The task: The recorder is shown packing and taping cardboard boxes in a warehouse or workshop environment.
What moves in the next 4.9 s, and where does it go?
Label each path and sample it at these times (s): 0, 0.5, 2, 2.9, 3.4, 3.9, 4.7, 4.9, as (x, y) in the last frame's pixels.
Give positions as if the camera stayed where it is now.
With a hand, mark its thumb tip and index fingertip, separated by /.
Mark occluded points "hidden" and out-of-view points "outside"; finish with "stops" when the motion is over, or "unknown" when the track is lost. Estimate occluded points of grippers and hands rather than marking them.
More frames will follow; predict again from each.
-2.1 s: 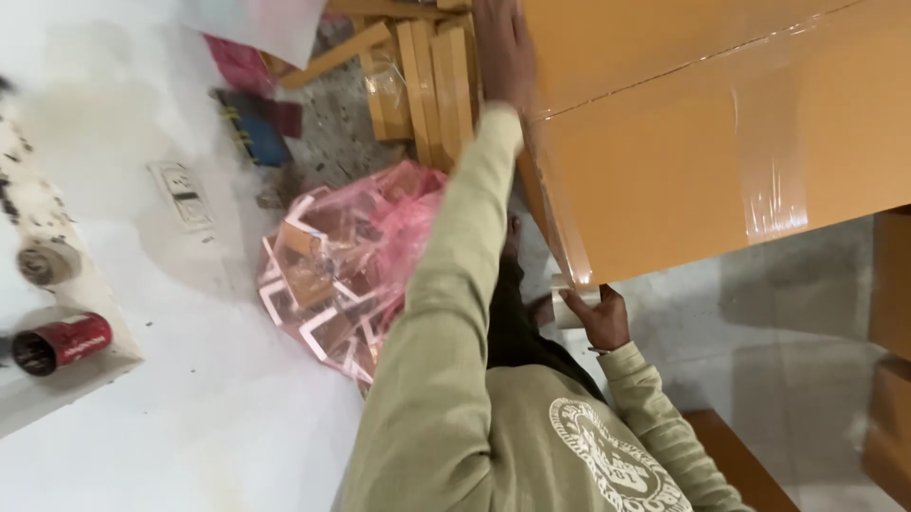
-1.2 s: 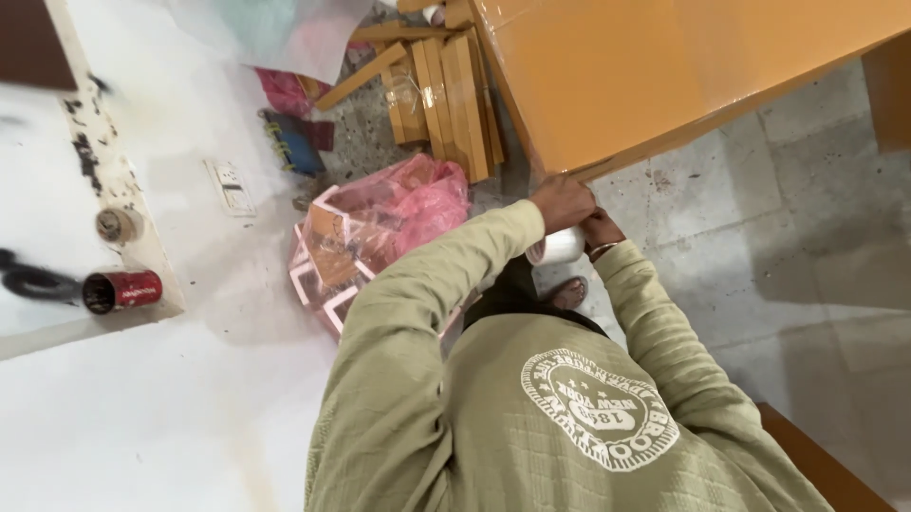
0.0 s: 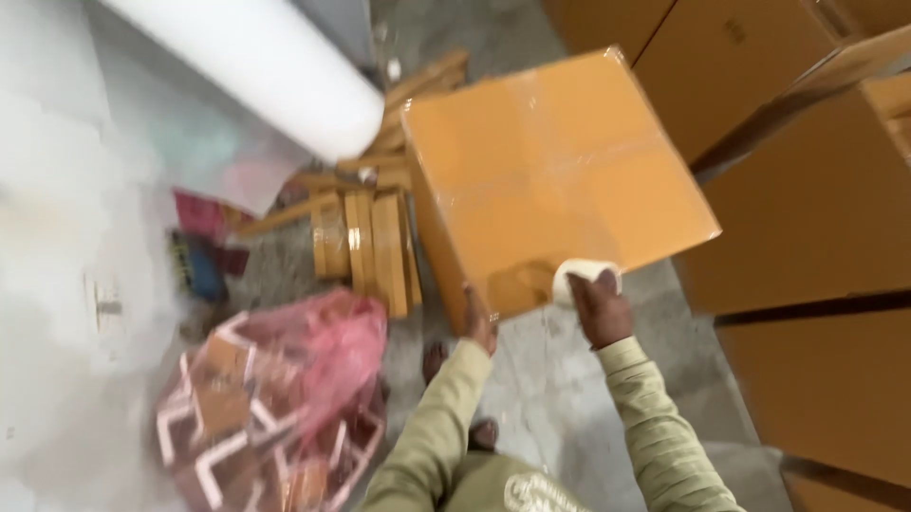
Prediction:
large taped cardboard box: (548, 185) (534, 212) (528, 195) (528, 195) (528, 195) (518, 203) (524, 185) (523, 186)
roll of clear packing tape: (585, 280) (561, 277) (520, 209) (397, 245) (412, 268) (409, 271) (408, 249) (396, 216)
left hand: (468, 289)/(484, 292) (432, 185)/(410, 178) (519, 203)/(507, 204) (417, 338)/(430, 347) (471, 325)/(467, 334) (496, 296)/(485, 308) (462, 267)/(437, 304) (462, 266)/(431, 306)
right hand: (573, 288)/(571, 277) (534, 285)/(534, 276) (526, 234)/(495, 186) (405, 239)/(380, 237) (408, 259)/(388, 272) (403, 265)/(388, 270) (401, 245)/(374, 259) (390, 220)/(366, 236)

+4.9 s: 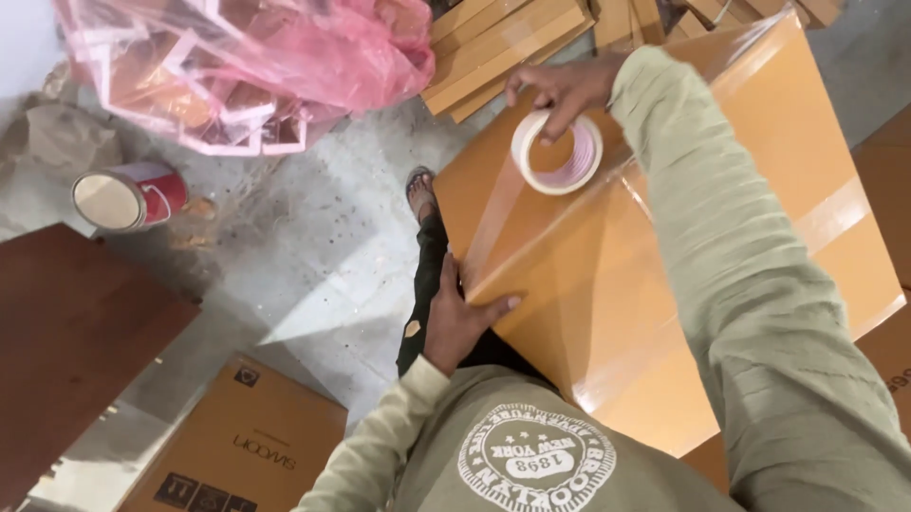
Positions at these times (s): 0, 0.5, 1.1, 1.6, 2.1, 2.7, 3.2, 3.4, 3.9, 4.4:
large taped cardboard box: (641, 249) (629, 248) (621, 249) (656, 300) (620, 320) (579, 283) (562, 268) (564, 256) (588, 259) (615, 256)
roll of clear packing tape: (557, 151) (694, 112) (842, 71) (843, 91) (851, 130) (861, 330) (789, 366) (798, 376) (652, 479) (565, 464)
left hand: (516, 301)/(446, 254) (514, 315)/(449, 256) (504, 324)/(453, 251) (740, 182)/(718, 151) (847, 97)/(791, 105) (814, 30)/(737, 42) (792, 101)/(767, 90) (829, 261)/(826, 249) (865, 318)/(842, 303) (816, 362)/(810, 325)

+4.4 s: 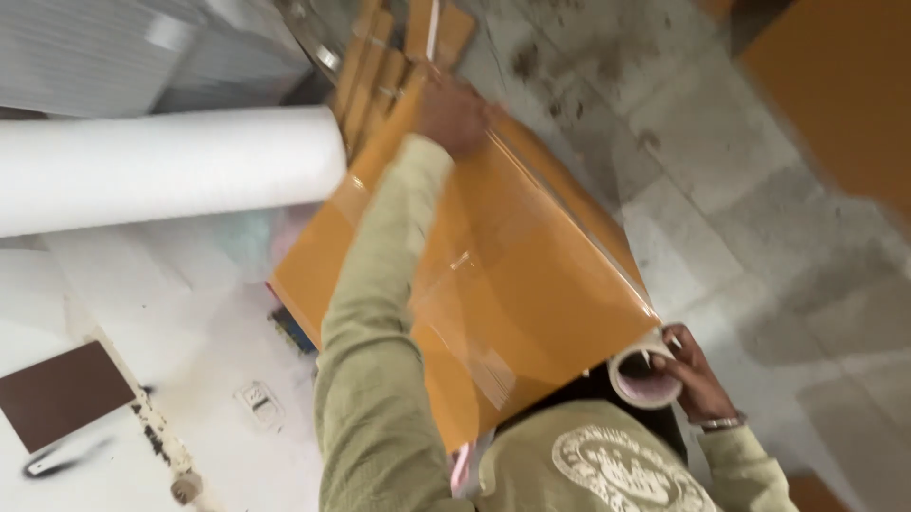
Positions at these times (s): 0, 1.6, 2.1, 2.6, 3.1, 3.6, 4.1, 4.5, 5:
large taped cardboard box: (463, 263) hidden hidden hidden (455, 218) stops
roll of clear packing tape: (646, 371) (528, 444) (499, 461) (480, 454) (460, 439) (456, 477) outside outside (419, 489)
right hand: (658, 364)/(665, 344) (562, 446)/(540, 430) (516, 462)/(500, 443) (504, 452)/(493, 433) (490, 441)/(489, 424) (475, 470)/(472, 460) outside outside outside/(457, 502)

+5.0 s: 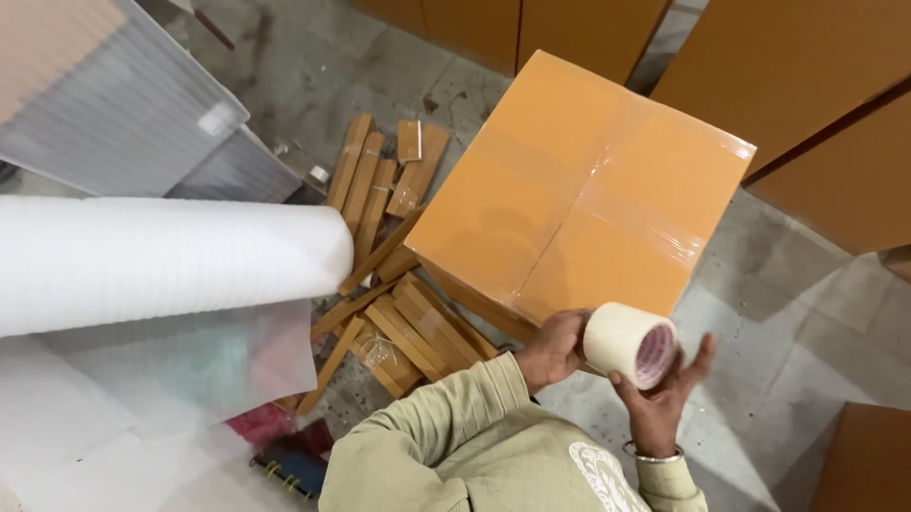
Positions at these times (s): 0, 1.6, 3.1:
large taped cardboard box: (584, 199) (700, 311) (684, 316)
roll of clear packing tape: (631, 346) (606, 369) (531, 251)
left hand: (593, 311)/(608, 318) (706, 329)/(670, 288) (543, 250)/(561, 236)
right hand: (613, 371)/(706, 335) (838, 406)/(866, 396) (845, 373)/(876, 394)

